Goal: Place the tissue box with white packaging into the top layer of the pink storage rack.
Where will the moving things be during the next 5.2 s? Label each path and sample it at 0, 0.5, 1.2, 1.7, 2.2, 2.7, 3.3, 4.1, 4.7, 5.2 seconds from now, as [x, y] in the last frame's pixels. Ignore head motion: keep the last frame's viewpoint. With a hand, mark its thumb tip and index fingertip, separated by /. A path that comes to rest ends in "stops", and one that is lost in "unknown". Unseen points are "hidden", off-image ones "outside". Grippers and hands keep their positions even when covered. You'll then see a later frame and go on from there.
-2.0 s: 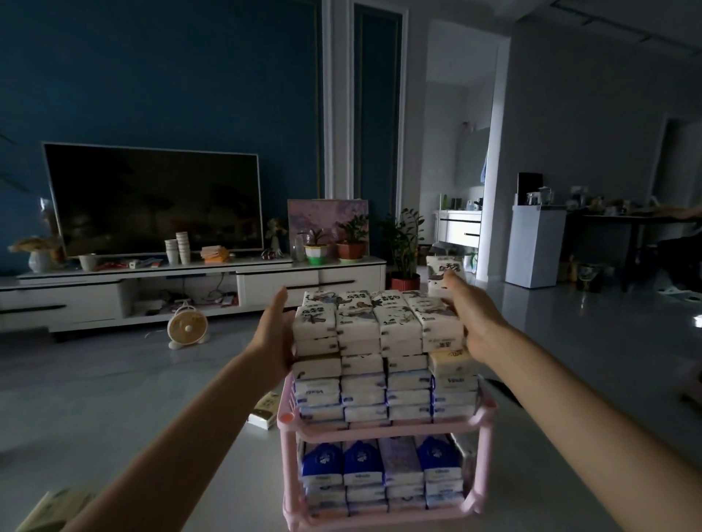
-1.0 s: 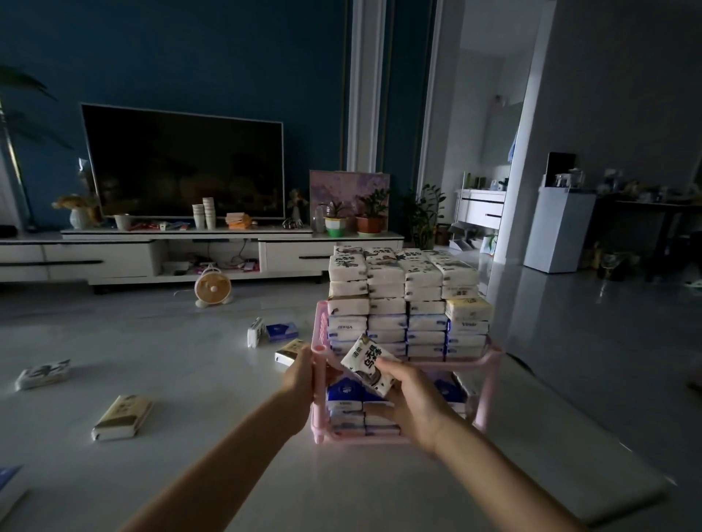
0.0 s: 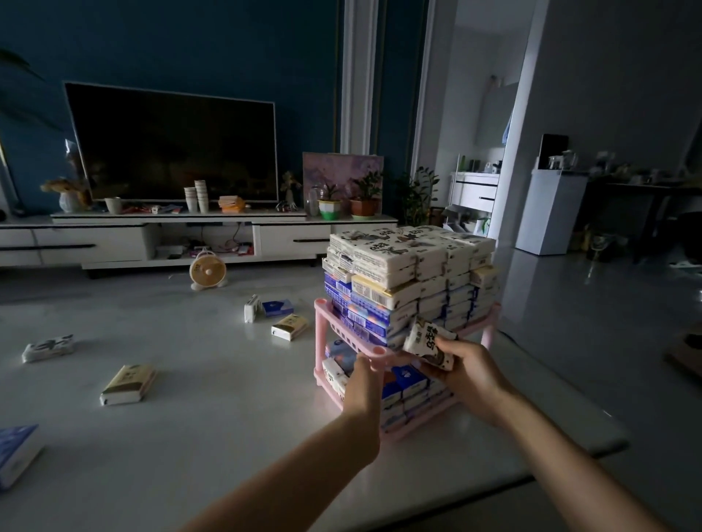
pink two-tier storage rack: [404, 356] [407, 368] stops
white printed tissue pack: [430, 343] [460, 357] [406, 374] [406, 371] [406, 367] [374, 343] [346, 321] stops
white printed tissue pack: [251, 308] [251, 308] [251, 308] [251, 308] [251, 308] [251, 308] [251, 308] [251, 308] [252, 301] [215, 359]
left hand: [388, 363]/[404, 365] [434, 374]/[446, 384] [335, 314]/[325, 293] [371, 330]/[361, 305] [382, 335]/[362, 302] [325, 329]/[340, 321] [324, 329]/[337, 314] [207, 396]/[224, 382] [178, 380]/[201, 377] [211, 380]/[197, 341]
right hand: [430, 342]/[418, 340] [458, 355]/[438, 351] [398, 358]/[407, 362] [398, 356]/[414, 361] [401, 357]/[420, 366] [350, 349]/[346, 293] [355, 372]/[364, 340] [260, 380]/[260, 356] [234, 312]/[245, 305] [213, 363]/[230, 351]

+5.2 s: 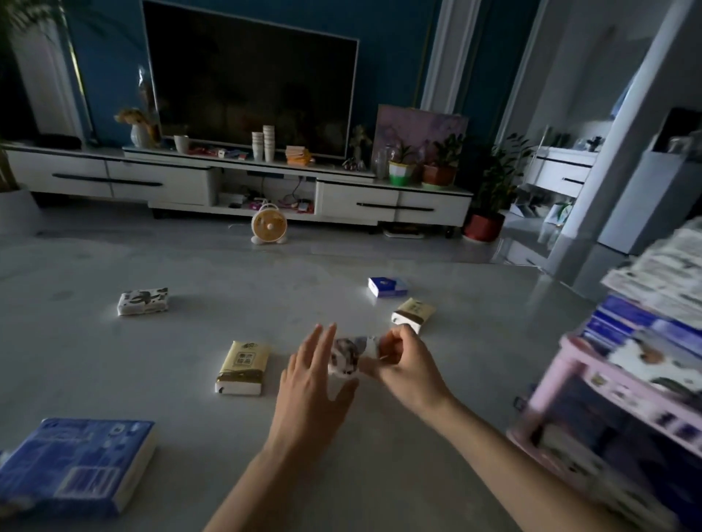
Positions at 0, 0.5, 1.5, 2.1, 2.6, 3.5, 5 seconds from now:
pink two-tier storage rack: [625, 411] [625, 411] [625, 411] [638, 432] [652, 415] [583, 382] [453, 347]
white printed tissue pack: [355, 354] [613, 427] [623, 370] [605, 371] [531, 308] stops
left hand: [354, 384]/[334, 327] outside/[660, 409] outside outside outside/[668, 397] [478, 380]/[477, 389] [488, 261]/[467, 247]
right hand: [354, 360]/[377, 347] outside outside outside outside [540, 378]/[533, 320] outside

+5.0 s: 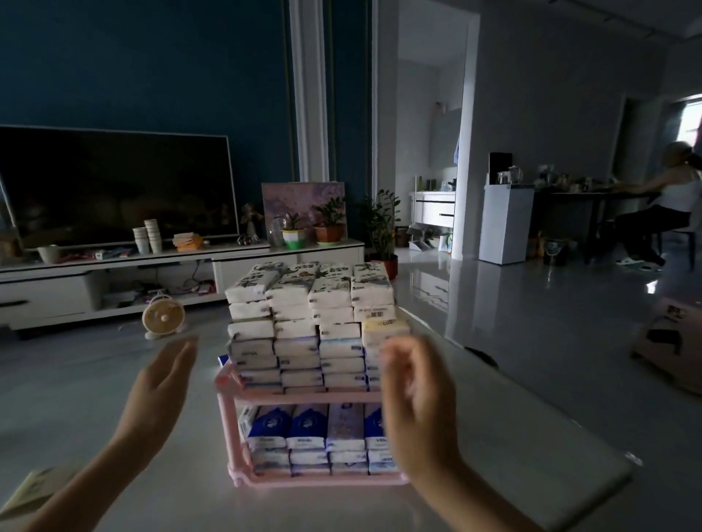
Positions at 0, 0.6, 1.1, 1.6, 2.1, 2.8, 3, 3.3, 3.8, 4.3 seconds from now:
white patterned tissue pack: outside outside outside outside outside outside outside outside outside [437, 376]
white patterned tissue pack: hidden hidden hidden outside outside outside outside outside outside [327, 436]
left hand: [198, 345]/[203, 333] outside/[10, 515] outside outside outside outside outside outside outside [330, 458]/[335, 425]
right hand: [384, 347]/[375, 349] [133, 495]/[122, 490] [19, 457]/[9, 451] outside outside outside outside outside outside/[37, 493] [419, 427]/[423, 340]

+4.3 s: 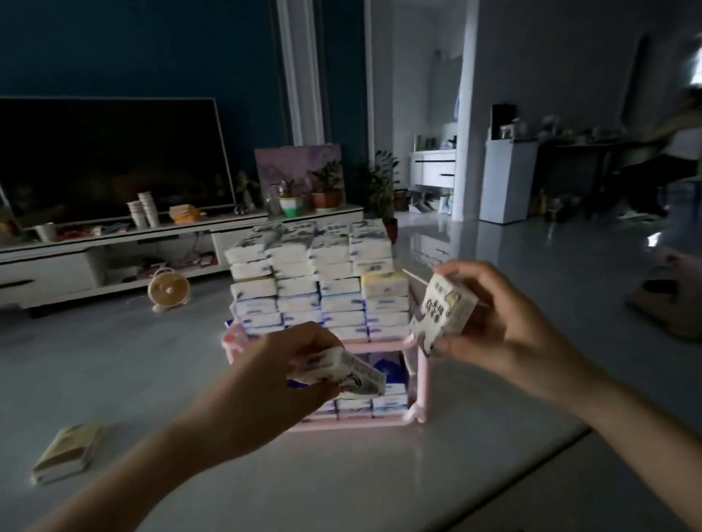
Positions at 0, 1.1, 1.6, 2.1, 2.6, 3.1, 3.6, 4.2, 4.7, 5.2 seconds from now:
pink two-tier storage rack: [327, 356] [327, 356] [327, 356] [327, 356] [327, 356] [327, 356] [327, 356] [327, 356] [337, 357] [280, 356]
white patterned tissue pack: [442, 313] [419, 289] hidden hidden hidden hidden hidden hidden hidden hidden
white patterned tissue pack: [340, 371] [424, 351] [435, 324] [426, 288] [420, 304] [421, 304] hidden hidden hidden hidden
left hand: [343, 390]/[347, 361] [425, 354]/[422, 326] [428, 318]/[420, 335] [317, 354]/[330, 350] [257, 301]/[229, 281] [271, 298]/[252, 285] [252, 241]/[253, 227] [233, 255]/[219, 235] [239, 304]/[264, 321] [157, 312]/[196, 327]
right hand: [426, 358]/[429, 280] [441, 280]/[439, 247] [427, 356]/[421, 281] [416, 303]/[418, 262] [422, 304]/[417, 270] [423, 304]/[412, 287] [352, 284]/[352, 221] [405, 229]/[419, 202] [417, 266]/[388, 294] [349, 261]/[329, 294]

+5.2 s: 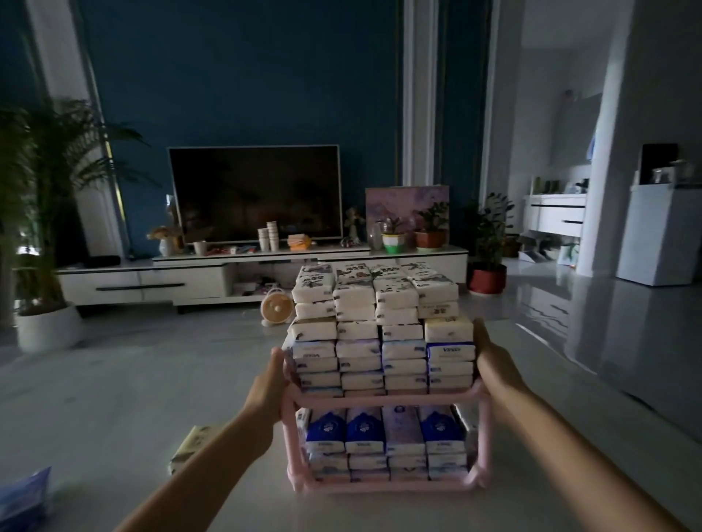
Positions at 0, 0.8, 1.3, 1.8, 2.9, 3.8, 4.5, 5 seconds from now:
pink two-tier storage rack: [386, 411] [345, 403] stops
gold tissue pack: hidden outside outside outside [60, 396] [264, 264] [277, 263] [272, 264]
gold tissue pack: hidden outside outside hidden [170, 391] [317, 267] [315, 263] [312, 265]
large blue tissue pack: [22, 502] [22, 502] [22, 502] [39, 483] [13, 492] stops
left hand: [280, 343]/[310, 363] [108, 519]/[125, 507] outside outside [110, 438]/[108, 362] [260, 245]/[271, 262] [263, 236]/[288, 269] [224, 265]/[249, 281]
right hand: [475, 318]/[447, 351] [275, 500]/[254, 495] outside outside [99, 474]/[149, 369] [305, 245]/[308, 249] [297, 254]/[306, 233] [224, 261]/[215, 257]

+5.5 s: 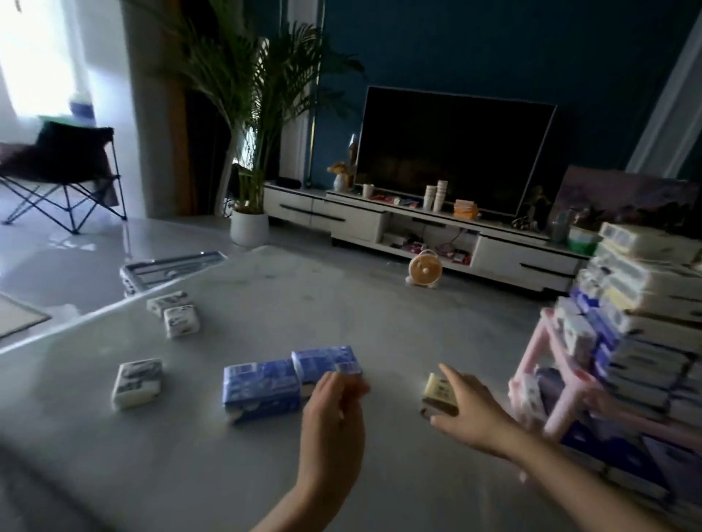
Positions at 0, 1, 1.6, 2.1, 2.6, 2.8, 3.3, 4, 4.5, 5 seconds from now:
gold tissue pack: [634, 239] [634, 239] [634, 239] [634, 239] [634, 239] [634, 239] [628, 241] [620, 244] [624, 244] [613, 241]
gold tissue pack: [441, 396] [104, 377] [54, 370] [238, 366] [476, 280] outside outside outside stops
white tissue pack with black print: [138, 382] [138, 382] [136, 381] [342, 382] outside outside outside outside outside outside
left hand: [349, 395]/[367, 396] [95, 363]/[109, 359] [69, 358]/[67, 348] [247, 373]/[260, 344] [510, 302]/[491, 265] outside outside [650, 185]/[631, 207] [629, 223]/[632, 249] [589, 226]/[583, 255]
right hand: [424, 411]/[439, 357] [125, 363]/[157, 313] [114, 406]/[133, 348] [318, 420]/[320, 337] outside outside outside outside outside outside

